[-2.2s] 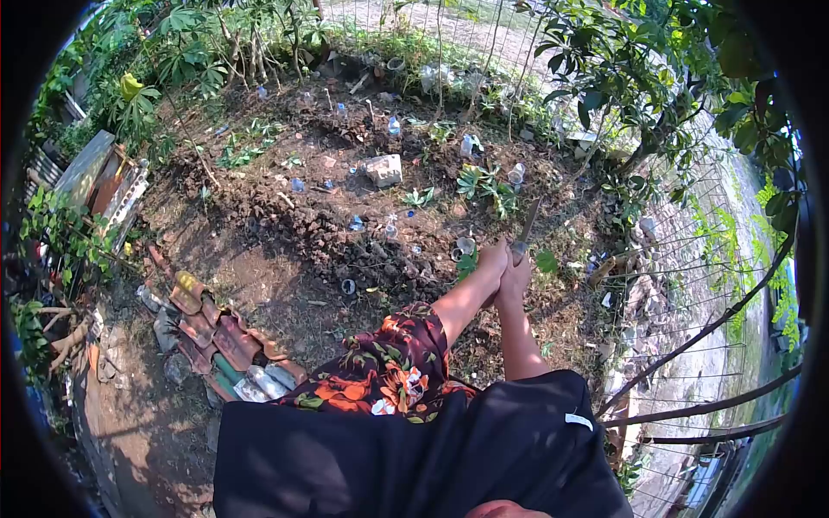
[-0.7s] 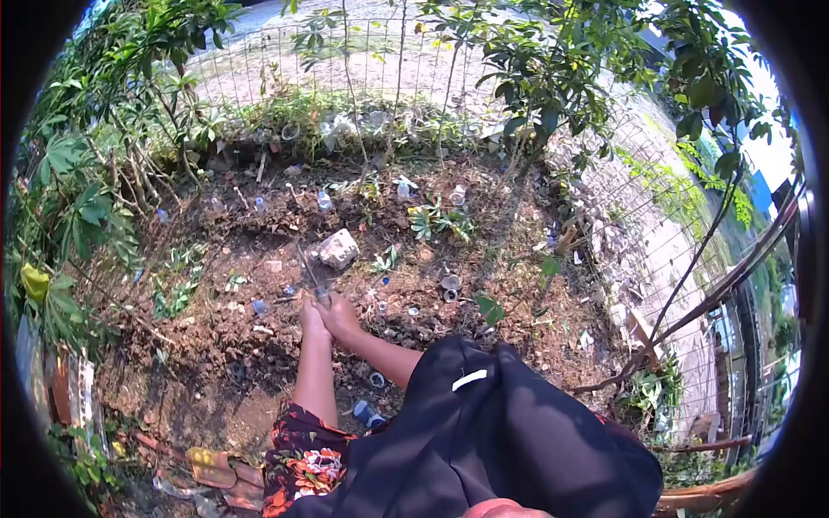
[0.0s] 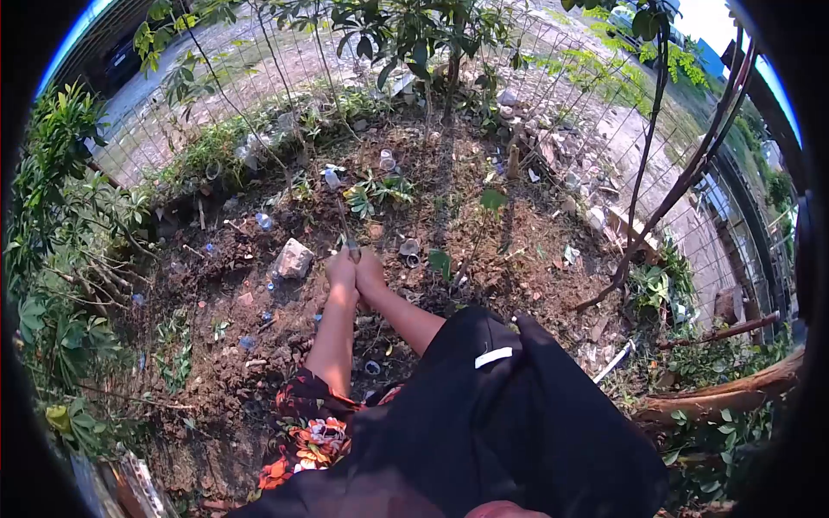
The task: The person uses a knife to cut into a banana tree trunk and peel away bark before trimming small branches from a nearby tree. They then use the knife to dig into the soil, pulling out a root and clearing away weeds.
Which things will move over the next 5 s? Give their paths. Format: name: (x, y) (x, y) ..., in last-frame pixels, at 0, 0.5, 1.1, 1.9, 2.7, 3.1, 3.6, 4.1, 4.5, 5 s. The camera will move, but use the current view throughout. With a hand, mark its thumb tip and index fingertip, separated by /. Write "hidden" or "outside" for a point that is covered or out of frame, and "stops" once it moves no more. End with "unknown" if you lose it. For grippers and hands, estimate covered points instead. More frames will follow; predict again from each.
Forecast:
knife with wooden handle: (352, 249) (462, 230) (513, 203) (454, 131) (511, 62) (515, 48) (504, 25) (476, 33) (480, 23) (471, 15)
leafy sprig with a pale green young leaf: hidden hidden hidden hidden (481, 6) (481, 6) (481, 6) (481, 6) (461, 3) outside
left hand: (344, 246)/(353, 249) (431, 227)/(439, 235) (453, 182)/(461, 189) (423, 110)/(426, 117) (508, 30)/(511, 35) (500, 16)/(501, 19) (482, 2)/(480, 3) (457, 19)/(457, 33) (461, 19)/(454, 23) (455, 8)/(449, 13)
right hand: (345, 253)/(355, 258) (454, 232)/(459, 239) (508, 199)/(508, 205) (447, 130)/(446, 137) (509, 59)/(509, 64) (512, 48)/(513, 53) (500, 27)/(501, 30) (475, 37)/(475, 35) (480, 26)/(481, 25) (472, 18)/(474, 17)

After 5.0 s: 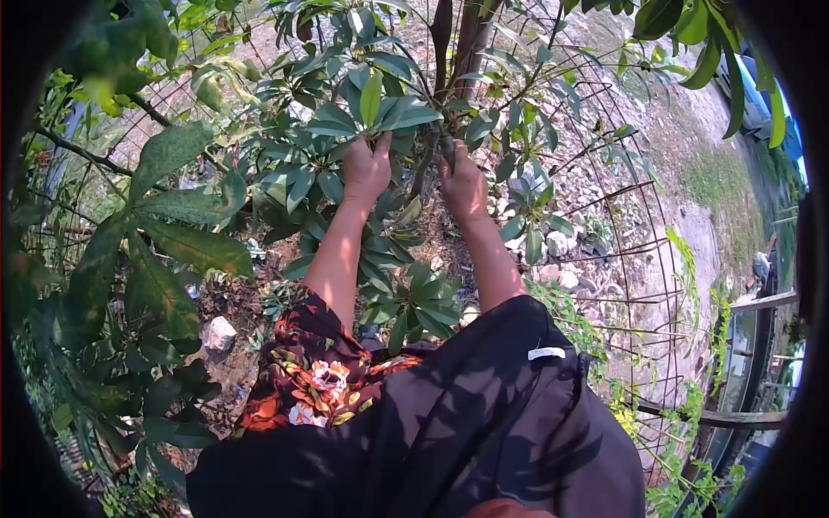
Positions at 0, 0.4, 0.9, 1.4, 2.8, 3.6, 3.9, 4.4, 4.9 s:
knife with wooden handle: (447, 142) (462, 111) (444, 117) (462, 155) (644, 260) (678, 253) (646, 230) (613, 226) (517, 189)
leafy sprig with a pale green young leaf: (369, 122) (362, 109) (355, 104) (374, 120) hidden hidden hidden hidden hidden
leafy branch with long dark leaves: hidden hidden hidden hidden (527, 205) (527, 205) (527, 205) (527, 205) (486, 127)
left hand: (389, 132)/(379, 136) (389, 122)/(379, 129) (384, 122)/(373, 133) (398, 146)/(386, 152) (559, 164)/(555, 156) (481, 168)/(481, 174) (485, 159)/(489, 166) (484, 151)/(495, 157) (447, 157)/(440, 157)
right hand: (441, 161)/(454, 148) (443, 135)/(460, 119) (454, 140)/(468, 129) (458, 162)/(473, 152) (664, 257)/(657, 253) (686, 233)/(674, 231) (644, 232)/(635, 217) (605, 230)/(599, 225) (507, 192)/(516, 180)

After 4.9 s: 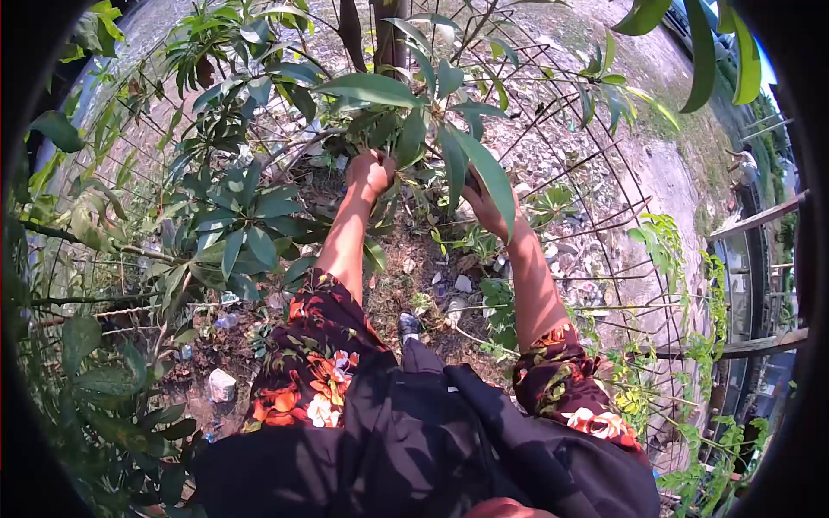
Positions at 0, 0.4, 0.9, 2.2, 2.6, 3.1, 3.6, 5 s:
knife with wooden handle: (470, 179) (419, 144) (412, 108) (436, 134) (420, 111) (417, 139) (416, 114) hidden
leafy branch with long dark leaves: (421, 119) (392, 77) (440, 72) (388, 213) (371, 201) (379, 205) (375, 211) (617, 278)
left hand: (389, 160)/(382, 163) (359, 151)/(356, 144) (371, 146)/(370, 139) (399, 159)/(405, 164) (379, 165)/(389, 167) (385, 168)/(397, 170) (379, 174)/(393, 176) (669, 243)/(664, 248)
right hand: (459, 185)/(467, 169) (420, 154)/(426, 143) (406, 126)/(418, 117) (431, 136)/(443, 125) (428, 125)/(432, 130) (417, 155)/(430, 143) (416, 136)/(425, 133) (521, 289)/(517, 277)

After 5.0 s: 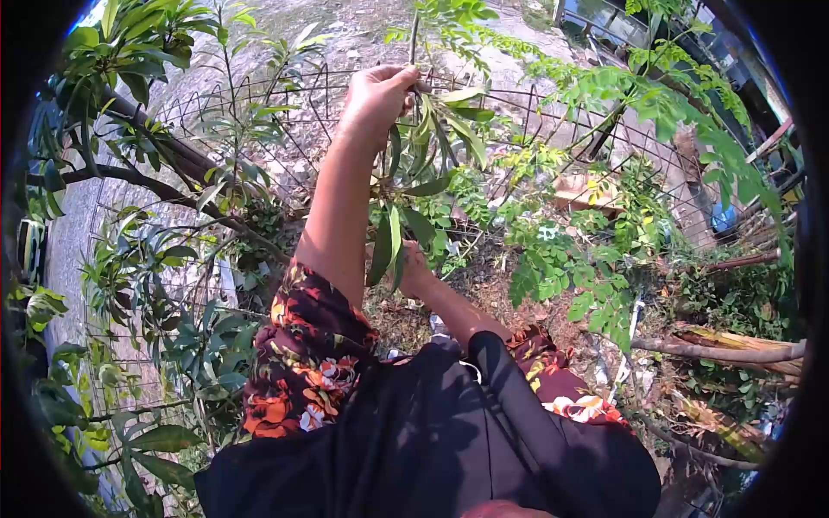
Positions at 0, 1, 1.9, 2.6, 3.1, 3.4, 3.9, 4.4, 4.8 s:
knife with wooden handle: hidden (454, 197) (408, 235) (406, 289) (480, 280) (504, 272) (482, 281) (483, 282) (491, 266)
long thin green stem: hidden hidden (293, 164) (323, 249) (349, 192) (364, 178) (361, 202) (415, 183) (472, 99)
left hand: (415, 69)/(421, 77) (438, 127)/(424, 125) (341, 179)/(343, 181) (308, 232)/(316, 234) (352, 180)/(360, 176) (373, 171)/(383, 169) (353, 190)/(365, 191) (412, 151)/(416, 160) (481, 58)/(458, 39)
right hand: (381, 251)/(372, 245) (446, 211)/(444, 219) (402, 245)/(410, 244) (400, 301)/(410, 299) (472, 276)/(474, 284) (500, 264)/(500, 271) (474, 278)/(478, 284) (488, 266)/(484, 273) (486, 258)/(489, 256)

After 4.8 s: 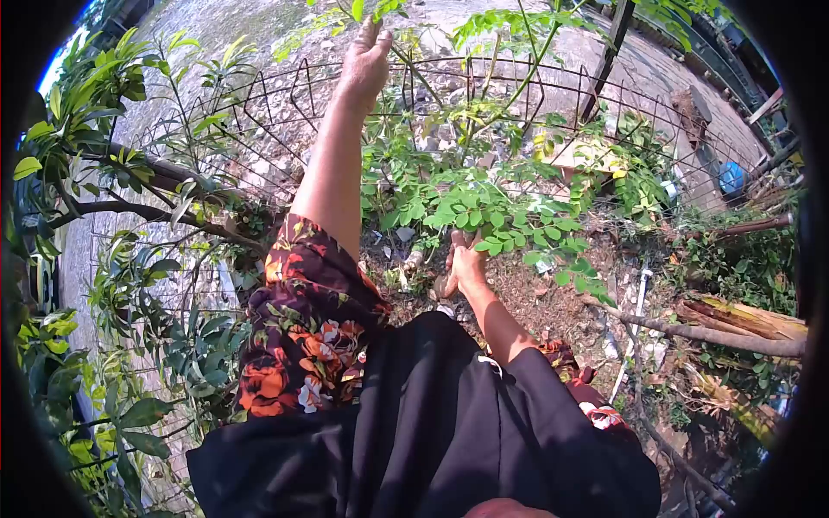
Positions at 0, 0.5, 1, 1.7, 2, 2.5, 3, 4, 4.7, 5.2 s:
knife with wooden handle: (460, 246) (438, 272) (407, 269) (392, 272) (374, 288) (326, 270) (258, 128) (225, 113) (221, 197) (302, 312)
long thin green stem: (412, 75) (370, 133) (373, 214) (336, 279) (318, 284) (239, 257) (278, 38) hidden hidden hidden
left hand: (390, 32)/(371, 18) (335, 208)/(331, 204) (380, 219)/(383, 222) (315, 279)/(323, 279) (306, 279)/(315, 279) (221, 249)/(234, 251) (179, 233)/(191, 224) (199, 278)/(215, 277) (217, 245)/(238, 235) (269, 322)/(286, 316)
right hand: (453, 238)/(457, 236) (431, 284)/(439, 280) (403, 276)/(408, 279) (391, 276)/(400, 273) (401, 276)/(407, 274) (330, 286)/(336, 280) (253, 117)/(255, 128) (213, 111)/(219, 117) (219, 212)/(228, 210) (289, 316)/(294, 320)

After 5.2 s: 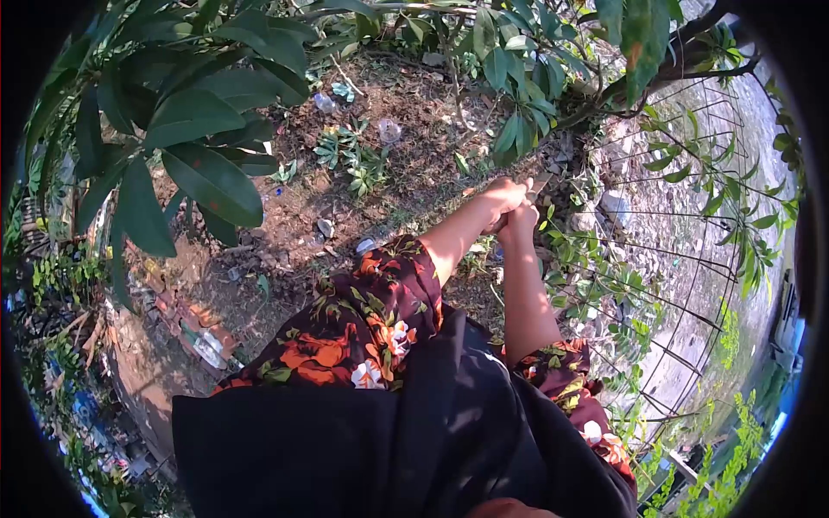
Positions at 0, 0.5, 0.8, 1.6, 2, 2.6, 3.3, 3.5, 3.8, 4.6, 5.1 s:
knife with wooden handle: (521, 205) (363, 186) (326, 203) (289, 235) (264, 237) (204, 154) (144, 141) (139, 155) (141, 150) (154, 93) hidden
left hand: (531, 174)/(528, 194) (375, 177)/(381, 186) (335, 186)/(343, 192) (279, 224)/(291, 231) (257, 228)/(267, 231) (211, 150)/(216, 152) (158, 143)/(161, 145) (157, 150)/(162, 150) (151, 150)/(156, 147) (167, 98)/(175, 100) (160, 88)/(166, 90)
right hand: (521, 187)/(512, 188) (364, 196)/(368, 191) (320, 208)/(330, 203) (287, 239)/(291, 234) (266, 244)/(271, 235) (201, 164)/(212, 154) (139, 153)/(146, 143) (141, 160)/(148, 149) (141, 158)/(150, 151) (149, 98)/(155, 98) (148, 94)/(160, 90)

